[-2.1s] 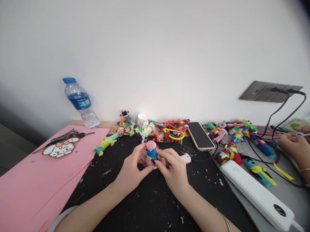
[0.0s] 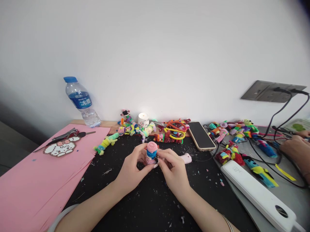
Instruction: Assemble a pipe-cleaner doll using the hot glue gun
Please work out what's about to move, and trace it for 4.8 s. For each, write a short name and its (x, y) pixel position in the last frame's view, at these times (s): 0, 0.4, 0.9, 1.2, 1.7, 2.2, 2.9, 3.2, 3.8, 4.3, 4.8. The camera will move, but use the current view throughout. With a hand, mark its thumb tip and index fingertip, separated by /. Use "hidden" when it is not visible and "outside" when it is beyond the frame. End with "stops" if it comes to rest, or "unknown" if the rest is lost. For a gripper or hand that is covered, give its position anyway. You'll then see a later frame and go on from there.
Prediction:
left hand: (154, 163)/(150, 146) (153, 159)/(144, 136) (151, 161)/(148, 141) (152, 161)/(150, 143) (152, 161)/(151, 144) (151, 162)/(152, 146) (152, 162)/(153, 146) (152, 162)/(152, 146) (153, 161)/(152, 144) (152, 162)/(154, 146) (151, 163)/(156, 147)
right hand: (160, 159)/(152, 155) (160, 158)/(155, 149) (159, 159)/(155, 151) (158, 159)/(154, 152) (159, 159)/(154, 153) (159, 160)/(153, 153) (158, 160)/(152, 156) (158, 160)/(152, 155) (158, 159)/(153, 154) (157, 161)/(155, 163) (157, 162)/(154, 165)

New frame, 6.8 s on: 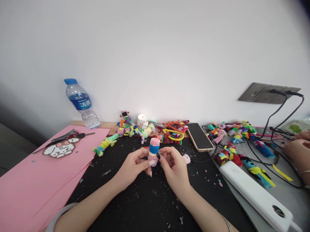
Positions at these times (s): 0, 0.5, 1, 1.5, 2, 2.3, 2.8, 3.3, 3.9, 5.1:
left hand: (155, 161)/(156, 158) (154, 160)/(151, 155) (153, 161)/(151, 160) (151, 160)/(150, 153) (149, 158)/(148, 151) (150, 156)/(152, 148) (149, 158)/(153, 155) (150, 158)/(151, 152) (148, 155)/(151, 149) (148, 151)/(152, 149)
right hand: (162, 156)/(160, 154) (158, 159)/(158, 161) (156, 161)/(156, 164) (159, 158)/(157, 155) (159, 157)/(155, 152) (160, 155)/(156, 150) (159, 156)/(154, 158) (160, 157)/(155, 151) (158, 158)/(153, 155) (160, 156)/(155, 150)

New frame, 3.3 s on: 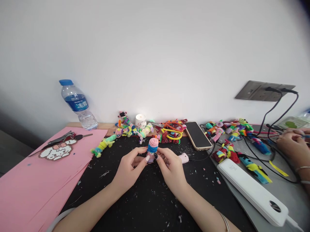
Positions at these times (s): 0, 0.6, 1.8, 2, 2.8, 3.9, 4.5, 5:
left hand: (148, 158)/(150, 151) (146, 155)/(149, 149) (146, 151)/(150, 149) (149, 153)/(150, 149) (150, 155)/(154, 155) (148, 154)/(151, 155) (150, 155)/(151, 160) (148, 153)/(152, 149)
right hand: (158, 156)/(153, 150) (156, 158)/(151, 155) (159, 156)/(153, 150) (158, 155)/(152, 152) (157, 159)/(153, 160) (158, 157)/(152, 156) (157, 158)/(153, 163) (159, 157)/(152, 154)

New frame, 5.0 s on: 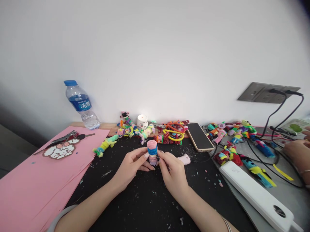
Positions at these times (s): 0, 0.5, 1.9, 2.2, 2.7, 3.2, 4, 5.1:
pink and blue pipe-cleaner doll: (153, 153) (152, 155) (153, 155) (153, 153) (146, 149) (152, 156) stops
left hand: (150, 153)/(154, 149) (151, 156)/(155, 156) (151, 156)/(155, 158) (148, 155)/(156, 156) (150, 154)/(152, 149) (152, 158)/(156, 151) (152, 160)/(148, 138) (153, 163)/(154, 144)
right hand: (161, 158)/(153, 154) (160, 159)/(154, 162) (159, 159)/(153, 161) (162, 156)/(153, 153) (162, 158)/(155, 155) (159, 158)/(160, 166) (155, 160)/(151, 158) (156, 162)/(161, 172)

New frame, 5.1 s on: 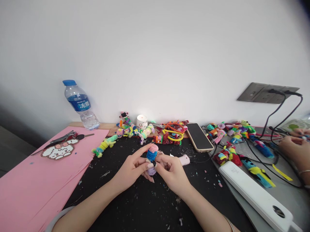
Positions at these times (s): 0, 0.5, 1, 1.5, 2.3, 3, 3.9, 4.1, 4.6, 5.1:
pink and blue pipe-cleaner doll: (152, 159) (145, 148) (142, 145) (147, 149) (148, 154) (149, 155) (151, 153) (151, 153) (151, 155) (150, 156)
pink hot glue gun: (183, 160) (183, 160) (166, 163) (179, 154) (173, 161) stops
left hand: (153, 163)/(153, 144) (144, 149)/(139, 133) (141, 145)/(138, 131) (151, 157)/(144, 137) (154, 164)/(148, 142) (154, 166)/(148, 144) (152, 161)/(149, 141) (152, 160)/(150, 142) (153, 162)/(150, 143) (153, 164)/(148, 142)
right hand: (155, 162)/(160, 172) (171, 150)/(163, 143) (183, 169)/(167, 157) (177, 161)/(175, 161) (173, 168)/(175, 169) (172, 167)/(179, 169) stops

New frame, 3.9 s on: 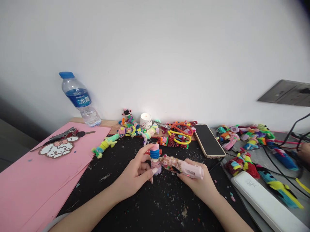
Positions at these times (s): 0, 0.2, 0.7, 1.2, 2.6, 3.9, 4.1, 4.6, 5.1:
left hand: (157, 168)/(154, 145) (156, 167)/(155, 145) (157, 169)/(154, 146) (158, 172)/(153, 145) (158, 174)/(154, 148) (159, 175)/(154, 148) (159, 171)/(151, 143) (156, 164)/(149, 140) (156, 165)/(151, 140)

